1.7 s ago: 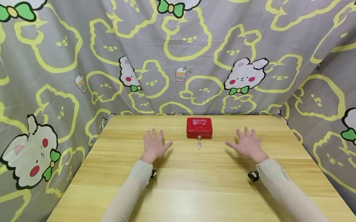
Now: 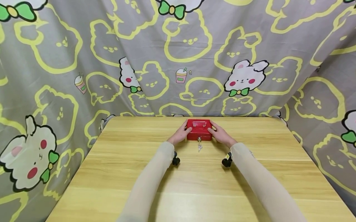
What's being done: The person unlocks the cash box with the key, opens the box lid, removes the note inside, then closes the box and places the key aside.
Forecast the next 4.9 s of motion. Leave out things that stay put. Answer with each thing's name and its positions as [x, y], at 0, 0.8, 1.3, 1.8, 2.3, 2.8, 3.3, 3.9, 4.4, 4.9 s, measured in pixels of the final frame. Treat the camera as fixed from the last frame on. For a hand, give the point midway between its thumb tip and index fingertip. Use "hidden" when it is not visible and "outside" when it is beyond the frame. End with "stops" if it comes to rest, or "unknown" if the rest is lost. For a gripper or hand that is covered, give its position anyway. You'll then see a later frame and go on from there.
red cash box: [199, 129] [198, 138] [197, 145] [196, 149] [191, 148] stops
small silver keys on a ring: [200, 145] [199, 153] [199, 160] [197, 164] [194, 165] [192, 164] stops
left hand: [189, 123] [188, 132] [187, 138] [185, 143] [180, 143] stops
right hand: [210, 124] [209, 133] [209, 139] [207, 143] [202, 143] [206, 144] [198, 161] [192, 163] [190, 165] [189, 165]

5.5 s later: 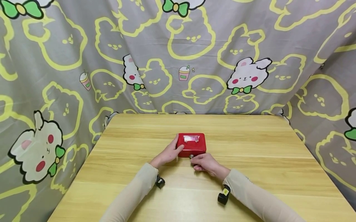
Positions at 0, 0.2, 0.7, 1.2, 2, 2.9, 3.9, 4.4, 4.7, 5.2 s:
right hand: [190, 162] [191, 163] [191, 163] [191, 163] [192, 162] [193, 163] [207, 148] [205, 146] stops

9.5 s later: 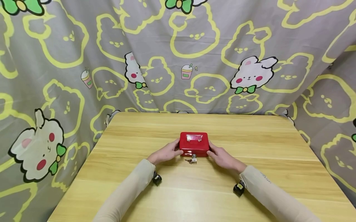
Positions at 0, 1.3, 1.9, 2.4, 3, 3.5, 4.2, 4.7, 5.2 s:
red cash box: [194, 144] [195, 144] [196, 144] [196, 143] [196, 143] [196, 141] [195, 138] stops
left hand: [185, 144] [187, 145] [188, 145] [188, 142] [183, 133] [183, 130] [181, 126] [182, 124] [184, 133]
right hand: [208, 145] [203, 144] [203, 143] [204, 144] [206, 134] [208, 127] [209, 120] [209, 120] [211, 124]

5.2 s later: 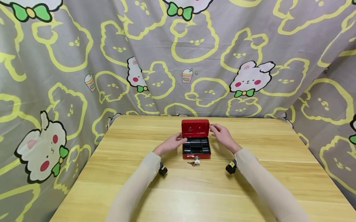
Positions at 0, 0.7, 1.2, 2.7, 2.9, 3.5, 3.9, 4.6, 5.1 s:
black plastic coin tray: [196, 146] [196, 146] [195, 146] [213, 139] [222, 137] [226, 136] stops
left hand: [185, 136] [186, 146] stops
right hand: [211, 126] [200, 144] [196, 148] [214, 143] [223, 141] [227, 139] [224, 137] [224, 132] [214, 139]

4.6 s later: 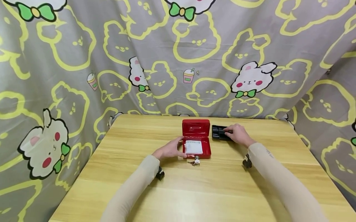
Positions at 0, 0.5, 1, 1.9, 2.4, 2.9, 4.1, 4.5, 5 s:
folded white paper note: [194, 147] [194, 147] [194, 147] [194, 147] [192, 148] [192, 147] [199, 140] [218, 140] [229, 147]
right hand: [225, 133] [215, 139] [204, 143] [201, 144] [200, 144] [197, 143] [205, 138] [224, 138] [235, 145]

